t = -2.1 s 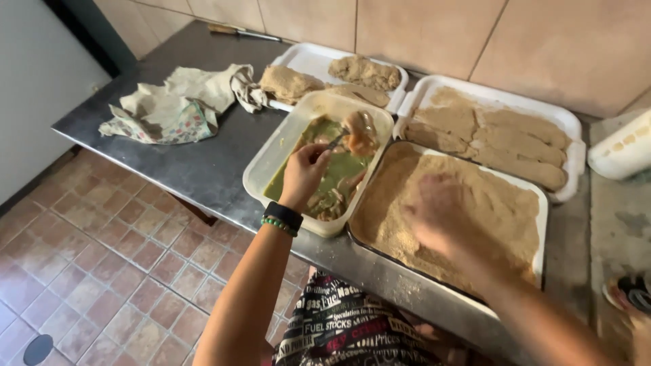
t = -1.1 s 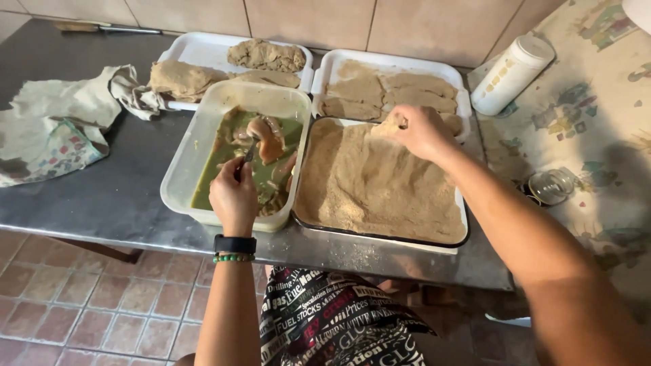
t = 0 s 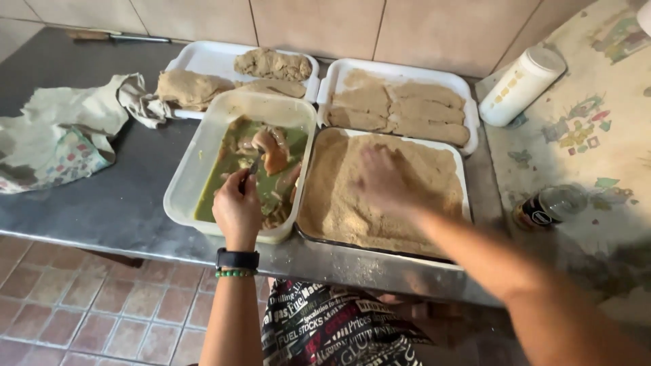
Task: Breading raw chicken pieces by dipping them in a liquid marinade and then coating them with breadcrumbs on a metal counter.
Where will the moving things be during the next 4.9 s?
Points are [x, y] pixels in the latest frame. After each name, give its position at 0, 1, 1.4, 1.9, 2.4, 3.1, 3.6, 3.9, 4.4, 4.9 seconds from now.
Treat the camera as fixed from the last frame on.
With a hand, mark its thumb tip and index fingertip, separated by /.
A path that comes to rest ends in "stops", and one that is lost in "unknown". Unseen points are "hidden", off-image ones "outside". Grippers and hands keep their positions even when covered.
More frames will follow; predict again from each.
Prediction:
large breaded chicken cutlet: hidden [406, 159] [413, 177] hidden hidden [399, 180] [402, 175] [387, 178] hidden hidden
right hand: [352, 180]/[361, 152] [413, 159]/[414, 148] [342, 235]/[342, 203] [386, 188]/[371, 176] [366, 192]/[380, 167] [401, 177]/[411, 163] [417, 182]/[424, 164] [405, 208]/[413, 184] [375, 167]/[380, 155] [372, 178]/[379, 159]

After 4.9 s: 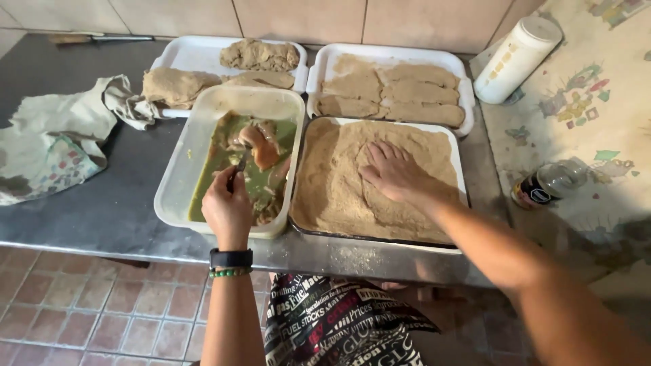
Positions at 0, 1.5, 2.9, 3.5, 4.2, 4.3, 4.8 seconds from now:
large breaded chicken cutlet: hidden [378, 164] [400, 140] hidden hidden hidden [406, 173]
right hand: [360, 163]/[367, 143] [388, 164]/[386, 156] [409, 133]/[412, 121] [329, 144]/[331, 141] [389, 160]/[398, 145] [383, 170]/[393, 147] [397, 156]/[398, 152]

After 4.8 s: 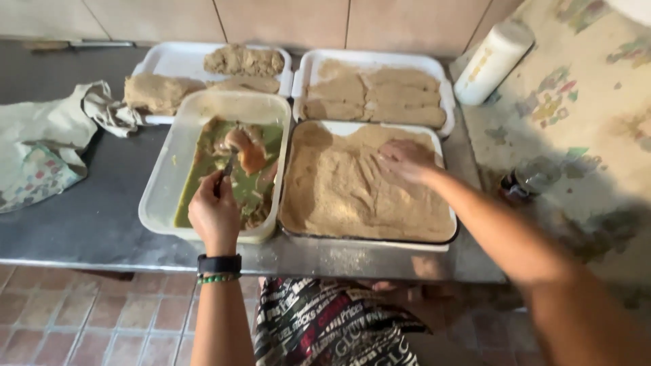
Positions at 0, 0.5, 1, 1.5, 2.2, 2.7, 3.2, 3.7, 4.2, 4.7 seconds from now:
metal fork: [229, 167] [227, 162] [227, 161] [227, 163] [229, 164] [226, 162] [228, 162] [227, 155] [224, 152] [223, 157]
marinated chicken piece: [247, 151] [246, 146] [246, 146] [244, 146] [249, 149] [246, 145] [247, 145] [244, 135] [242, 130] [241, 135]
large breaded chicken cutlet: [392, 171] [397, 145] [366, 164] [366, 164] [366, 164] [366, 164] [372, 145] [362, 55] [336, 81] [336, 81]
right hand: [382, 154]/[383, 151] [397, 142]/[404, 128] [380, 198]/[394, 168] [342, 149]/[351, 138] [338, 168]/[346, 153] [362, 148]/[369, 155] [375, 138]/[382, 132] [362, 38]/[363, 35] [357, 66]/[360, 73] [340, 171]/[345, 153]

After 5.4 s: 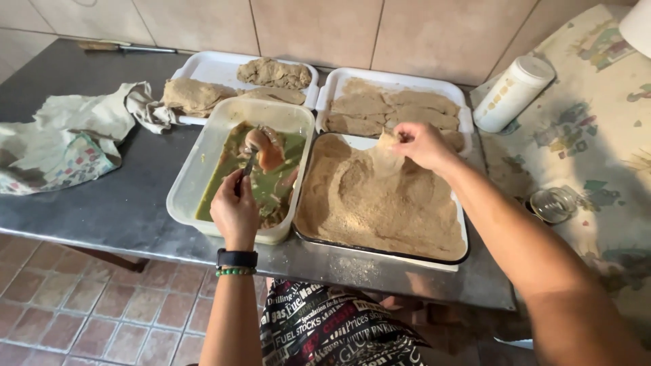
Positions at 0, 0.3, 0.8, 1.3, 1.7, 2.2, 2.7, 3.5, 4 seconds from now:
small breaded chicken cutlet: [386, 156] [390, 187] hidden hidden hidden [398, 179] [362, 185] hidden hidden
right hand: [391, 155]/[392, 147] [397, 199]/[396, 200] [355, 202]/[345, 193] [376, 182]/[388, 163] [370, 183]/[378, 167] [385, 182]/[395, 164] [395, 206]/[403, 186] [324, 184]/[334, 160] [332, 184]/[342, 157]

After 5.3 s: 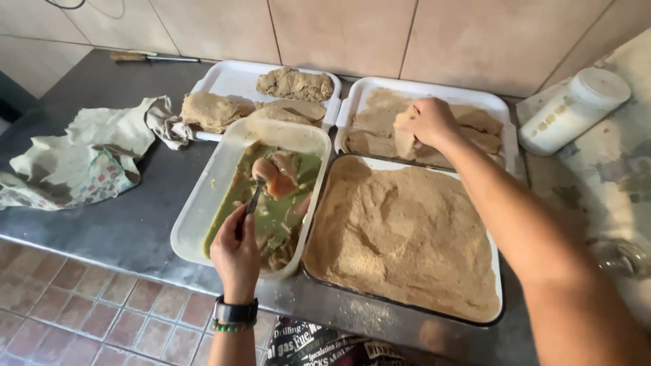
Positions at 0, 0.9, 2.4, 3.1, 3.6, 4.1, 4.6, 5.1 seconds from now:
metal fork: [253, 200] [243, 202] [323, 232] [305, 241] [301, 229] [313, 246] [318, 263] [309, 274]
marinated chicken piece: [275, 178] [262, 177] [380, 231] [409, 194] [405, 245] [386, 225] [365, 225] [350, 234]
small breaded chicken cutlet: [406, 134] [378, 144] stops
left hand: [248, 217]/[244, 206] [240, 218]/[235, 208] [313, 253]/[310, 245] [284, 260]/[288, 253] [292, 249]/[288, 245] [301, 267]/[302, 264] [294, 298]/[304, 291] [294, 307]/[308, 297]
right hand: [400, 126]/[417, 124] [319, 291]/[313, 269] [398, 214]/[400, 205] [418, 192]/[424, 173] [398, 265]/[408, 225] [404, 225]/[399, 216] [369, 224]/[376, 201] [358, 248]/[359, 222]

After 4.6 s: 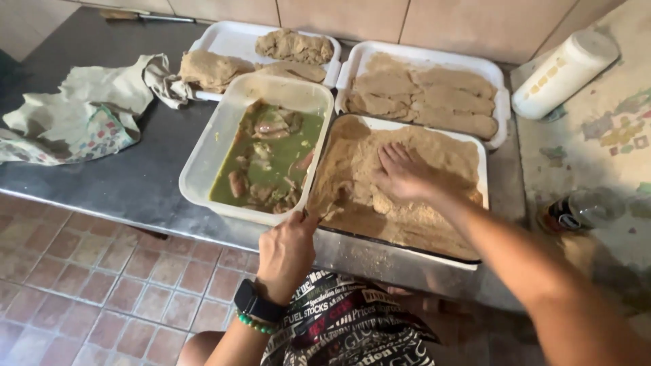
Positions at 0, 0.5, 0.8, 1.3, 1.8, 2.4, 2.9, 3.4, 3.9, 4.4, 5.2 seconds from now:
metal fork: [328, 206] [317, 219] [319, 224] [315, 220] [317, 199] [337, 177] [340, 171] [329, 184] [314, 165] [321, 185] [331, 204]
marinated chicken piece: [368, 179] [355, 187] [356, 185] [370, 171] [360, 152] [354, 166] stops
left hand: [305, 237]/[315, 232] [304, 248]/[317, 240] [285, 251]/[306, 231] [295, 241]/[299, 228] [303, 222]/[305, 205] [320, 212]/[327, 203] [323, 202]/[333, 194] [312, 210]/[314, 210] [289, 207]/[300, 183] [306, 222]/[317, 203] [308, 226]/[321, 213]
right hand: [373, 177]/[379, 158] [362, 199]/[363, 176] [371, 185]/[375, 180] [380, 160]/[383, 164] [364, 137]/[368, 140] [410, 211]/[407, 203] [430, 226]/[427, 222] [407, 221]/[407, 213] [347, 187]/[353, 185] [369, 180]/[363, 179] [408, 177]/[424, 162]

